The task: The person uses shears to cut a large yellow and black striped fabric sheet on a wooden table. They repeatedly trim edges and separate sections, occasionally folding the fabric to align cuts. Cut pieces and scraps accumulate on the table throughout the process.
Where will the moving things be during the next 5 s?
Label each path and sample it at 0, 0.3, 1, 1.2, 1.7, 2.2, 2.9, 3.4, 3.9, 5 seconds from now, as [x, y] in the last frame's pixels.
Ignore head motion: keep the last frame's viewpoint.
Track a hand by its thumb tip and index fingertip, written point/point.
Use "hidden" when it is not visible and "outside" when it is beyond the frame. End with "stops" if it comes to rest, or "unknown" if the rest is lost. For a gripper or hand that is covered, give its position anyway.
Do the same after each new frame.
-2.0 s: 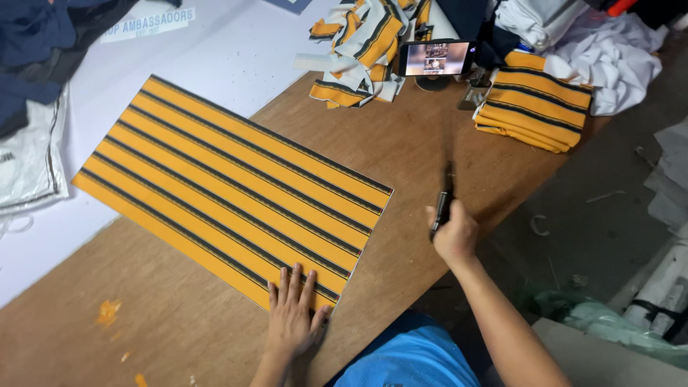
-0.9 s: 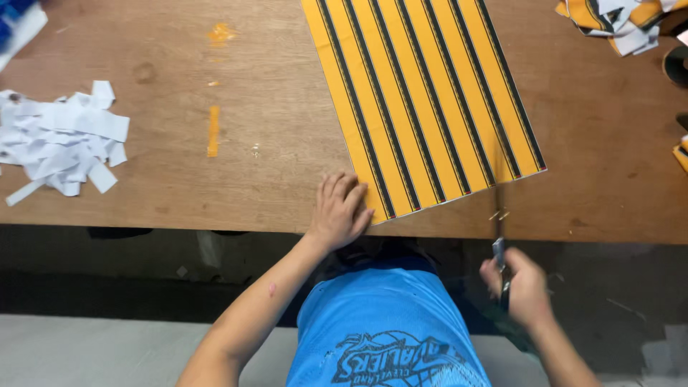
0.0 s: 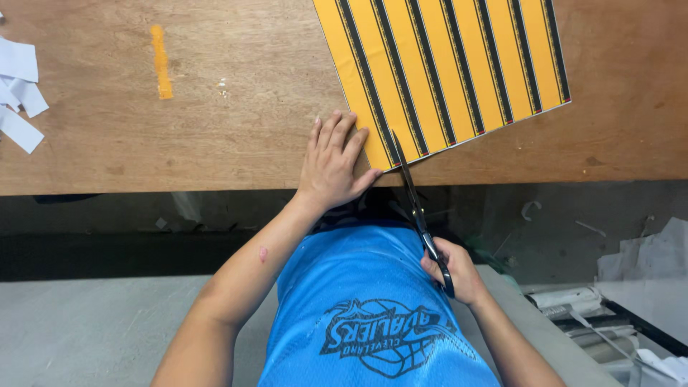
large black shears: [416, 210] [419, 210] [423, 210] [414, 188] [412, 184] [413, 184] [405, 159] [401, 156] [393, 121] [388, 109]
yellow and black striped fabric sheet: [451, 67] [452, 68] [448, 65] [447, 66] [444, 66] [443, 63] [440, 45] [436, 40] [438, 30] outside
left hand: [378, 170]/[364, 127] [378, 171]/[364, 128] [380, 172]/[362, 127] [381, 173]/[361, 126] [379, 173]/[360, 126] [379, 171]/[361, 126] [379, 172]/[361, 124] [378, 170]/[359, 124] [379, 171]/[361, 123] [347, 69]/[323, 13]
right hand: [420, 259]/[429, 262] [422, 260]/[433, 264] [424, 259]/[433, 263] [417, 235]/[425, 242] [417, 228]/[425, 237] [413, 230]/[425, 238] [406, 202]/[418, 215] [397, 197]/[414, 211] [395, 159]/[403, 178] [390, 142]/[399, 160]

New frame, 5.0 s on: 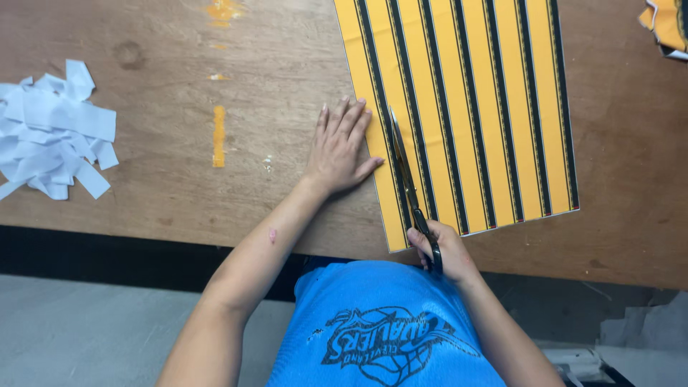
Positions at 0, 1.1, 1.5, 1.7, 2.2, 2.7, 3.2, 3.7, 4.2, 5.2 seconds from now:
large black shears: [412, 197] [407, 168] [400, 136] [401, 136] [395, 107] [394, 97] [386, 65] [383, 56] [378, 45] outside
yellow and black striped fabric sheet: [462, 108] [454, 76] [450, 65] [450, 64] [449, 55] [449, 48] [446, 45] [446, 40] [443, 38] [444, 29]
left hand: [379, 160]/[365, 112] [378, 150]/[363, 98] [378, 147]/[361, 94] [378, 144]/[361, 92] [379, 144]/[361, 93] [376, 139]/[361, 89] [376, 140]/[359, 90] [374, 136]/[358, 85] outside outside
right hand: [411, 228]/[417, 242] [400, 203]/[409, 216] [395, 168]/[401, 184] [394, 170]/[403, 185] [393, 140]/[401, 160] [386, 132]/[397, 150] [384, 98]/[394, 121] [375, 90]/[386, 112] [374, 74]/[384, 101] [366, 23]/[379, 55]

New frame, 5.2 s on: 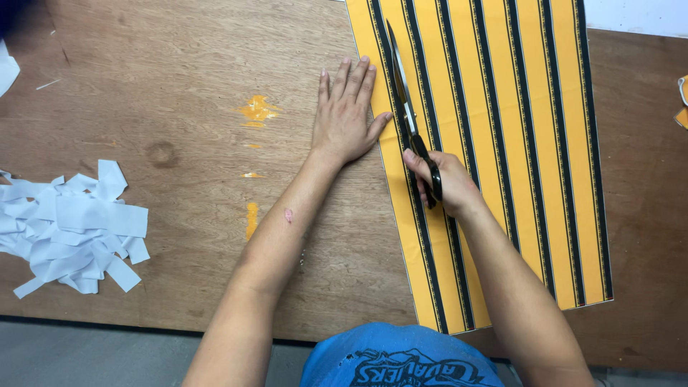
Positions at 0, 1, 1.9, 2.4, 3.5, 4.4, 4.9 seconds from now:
large black shears: [411, 121] [402, 81] [402, 65] [396, 38] [387, 8] outside [460, 128]
yellow and black striped fabric sheet: [486, 151] [485, 142] [486, 137] [486, 132] [484, 132] [485, 124] [510, 150]
left hand: [389, 113]/[369, 64] [389, 111]/[367, 62] [389, 109]/[368, 59] [389, 108]/[368, 58] [390, 107]/[368, 57] [390, 103]/[366, 54] [371, 106]/[345, 67]
right hand: [406, 151]/[418, 177] [398, 107]/[410, 139] [394, 91]/[410, 122] [385, 73]/[405, 98] [382, 27]/[400, 67] outside/[395, 37] [457, 181]/[459, 192]

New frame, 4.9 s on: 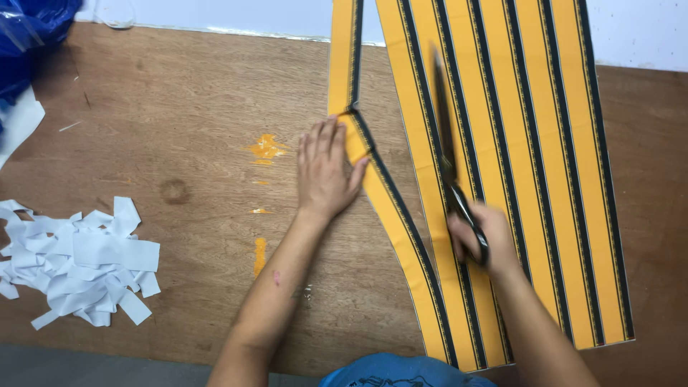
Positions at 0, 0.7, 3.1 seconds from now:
large black shears: [448, 172] [672, 332] [624, 301]
yellow and black striped fabric sheet: [511, 172] [511, 172] [493, 166]
narrow yellow and black fabric strip: [368, 167] [411, 296] hidden
left hand: [365, 157]/[338, 124] [398, 302]/[387, 278] [413, 51]/[410, 29]
right hand: [450, 221]/[454, 232] [611, 334]/[602, 338] [589, 306]/[575, 312]

